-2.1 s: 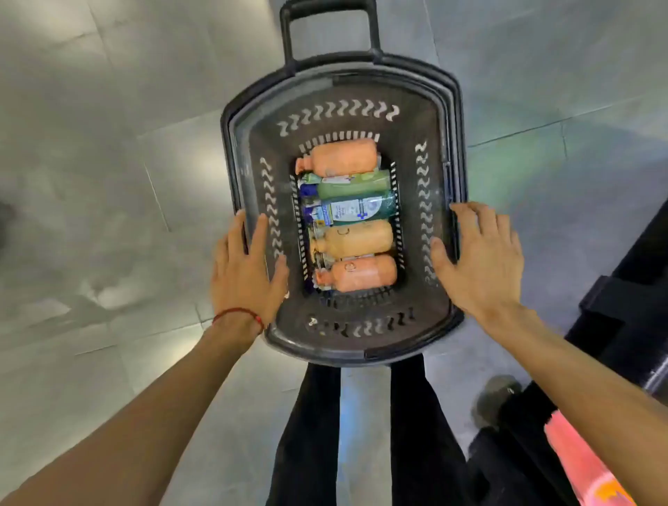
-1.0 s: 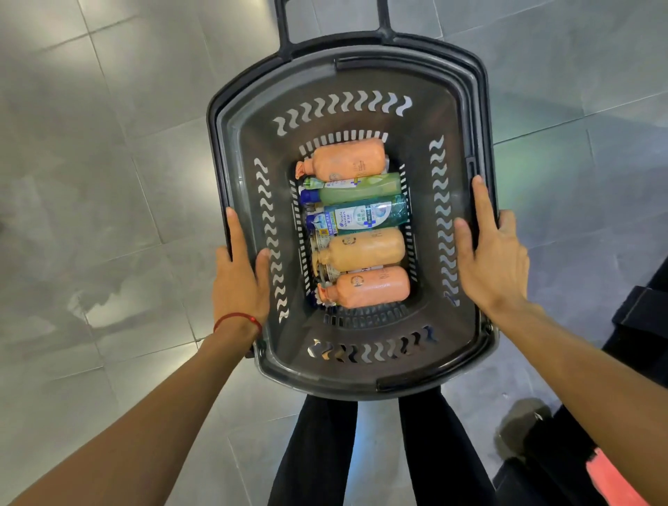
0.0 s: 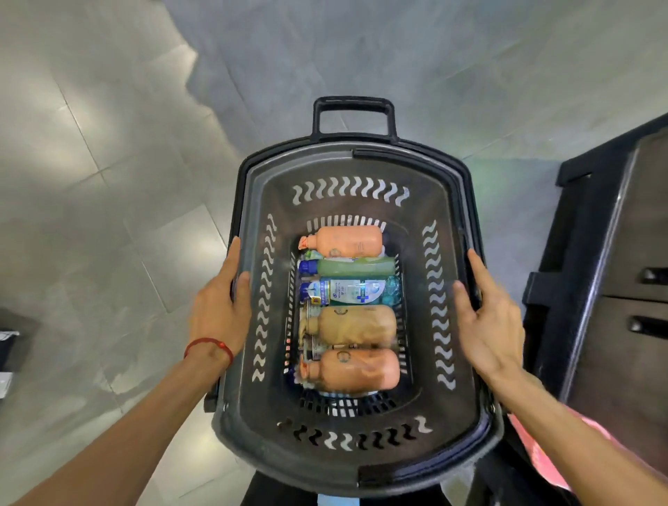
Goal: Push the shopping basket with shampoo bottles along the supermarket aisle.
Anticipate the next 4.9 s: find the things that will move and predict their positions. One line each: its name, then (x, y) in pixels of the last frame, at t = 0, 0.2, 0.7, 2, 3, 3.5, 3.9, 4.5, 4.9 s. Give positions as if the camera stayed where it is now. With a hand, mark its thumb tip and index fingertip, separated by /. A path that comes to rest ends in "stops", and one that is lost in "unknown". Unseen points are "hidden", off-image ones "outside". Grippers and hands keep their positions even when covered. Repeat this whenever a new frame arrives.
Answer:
black shopping basket: (350, 308) (405, 289) (601, 86) outside outside outside outside outside outside
green shampoo pump bottle: (351, 267) (407, 240) (601, 29) outside outside outside outside outside outside
teal shampoo pump bottle: (351, 292) (406, 271) (600, 71) outside outside outside outside outside outside
left hand: (243, 271)/(231, 236) (269, 231)/(254, 182) outside outside outside outside outside outside outside
right hand: (458, 283)/(475, 249) (553, 262)/(574, 219) outside outside outside outside outside outside outside

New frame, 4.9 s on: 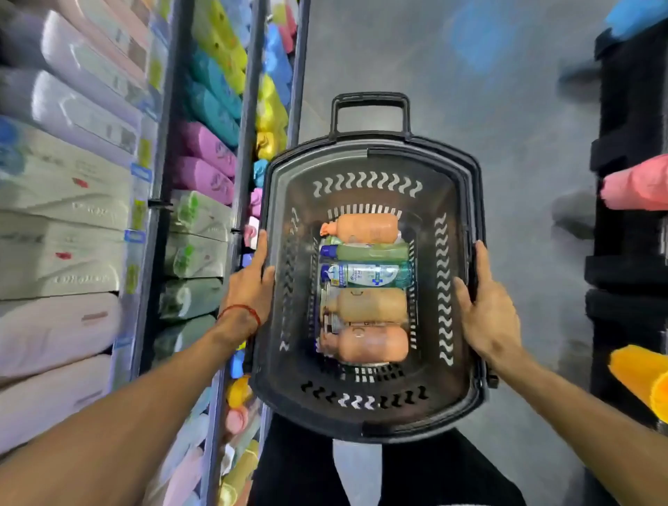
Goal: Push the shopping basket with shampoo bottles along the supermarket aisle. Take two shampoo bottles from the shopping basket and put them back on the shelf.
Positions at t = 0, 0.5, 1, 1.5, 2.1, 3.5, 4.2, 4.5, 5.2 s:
black shopping basket: (368, 284) (350, 255) (350, 241) (349, 227) (344, 233) stops
green shampoo pump bottle: (368, 252) (352, 236) (352, 223) (352, 212) stops
teal shampoo pump bottle: (367, 275) (351, 253) (352, 240) (351, 229) stops
left hand: (268, 265)/(258, 227) (281, 241)/(274, 212) (284, 241)/(277, 212) (294, 247)/(286, 215) (326, 279)/(312, 241) (413, 248)/(359, 230) (355, 224)/(329, 224) (359, 228)/(338, 230) (360, 238)/(343, 238)
right hand: (458, 278)/(485, 241) (403, 250)/(421, 221) (400, 250)/(416, 222) (398, 250)/(409, 223) (419, 258)/(425, 220) (462, 150)/(412, 117) (367, 174)/(343, 163) (366, 193)/(348, 186) (356, 212)/(348, 208)

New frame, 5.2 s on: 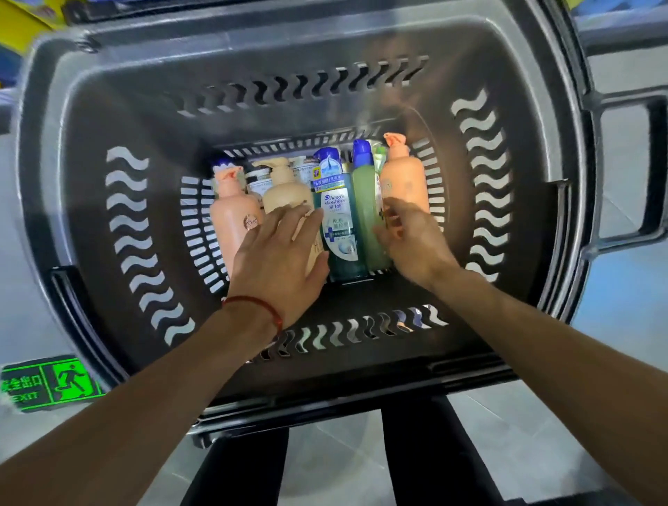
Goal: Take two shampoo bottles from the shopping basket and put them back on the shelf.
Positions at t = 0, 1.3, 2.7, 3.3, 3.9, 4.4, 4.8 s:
green shampoo pump bottle: (368, 209) (371, 213) (434, 208) (434, 213) (432, 215) (432, 213) (443, 214)
teal shampoo pump bottle: (338, 219) (338, 219) (346, 215) (349, 213) (354, 213) (362, 214) (347, 217)
left hand: (320, 251)/(312, 210) (300, 265)/(291, 224) (354, 260)/(326, 214) (356, 253)/(337, 212) (367, 251)/(330, 205) (391, 249)/(351, 230) (374, 245)/(333, 225)
right hand: (377, 225)/(383, 204) (370, 236)/(386, 211) (399, 230)/(444, 200) (398, 234)/(440, 209) (397, 232)/(437, 211) (398, 234)/(438, 209) (402, 239)/(448, 210)

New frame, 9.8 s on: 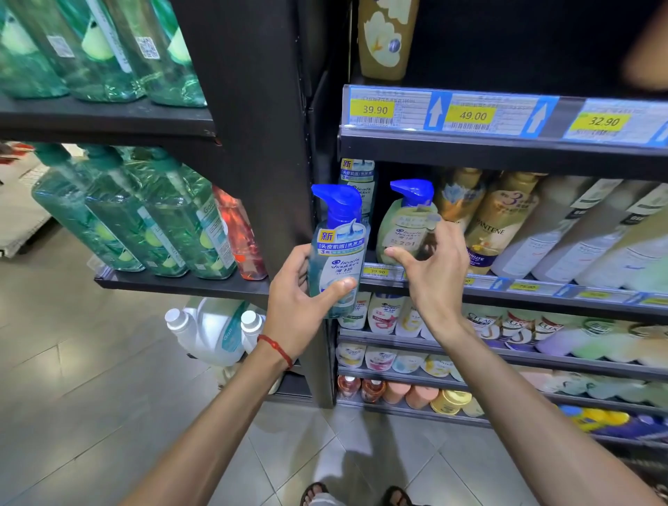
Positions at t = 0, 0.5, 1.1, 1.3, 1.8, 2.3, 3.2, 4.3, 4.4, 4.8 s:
teal shampoo pump bottle: (337, 258) (340, 259) (338, 263) (338, 263) (352, 265) (369, 228) (367, 221) (360, 215) stops
left hand: (352, 279)/(335, 253) (351, 282)/(334, 255) (351, 285)/(336, 259) (350, 287)/(335, 258) (365, 285)/(349, 251) (386, 250)/(361, 220) (375, 241)/(356, 212) (374, 229)/(345, 213) (373, 225)/(343, 207) (359, 236)/(332, 221)
right hand: (389, 247)/(416, 222) (390, 244)/(431, 219) (397, 241)/(433, 218) (406, 243)/(434, 218) (425, 262)/(429, 244) (425, 293)/(431, 262) (438, 295)/(430, 269) stops

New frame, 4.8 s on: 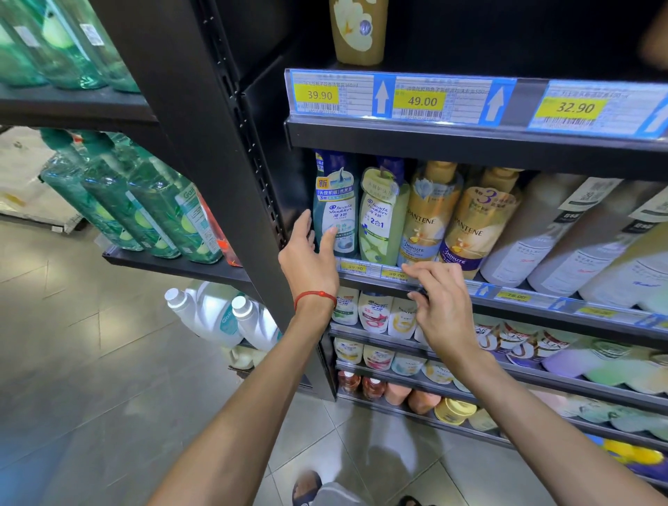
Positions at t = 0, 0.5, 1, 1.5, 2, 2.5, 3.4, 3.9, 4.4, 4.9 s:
left hand: (333, 229)/(308, 212) (353, 243)/(313, 208) (341, 260)/(311, 220) (332, 264)/(303, 228) (388, 359)/(391, 309) outside outside outside outside outside
right hand: (418, 296)/(407, 268) (419, 297)/(407, 268) (428, 301)/(408, 266) (426, 311)/(410, 267) (437, 379)/(464, 334) outside outside outside outside outside

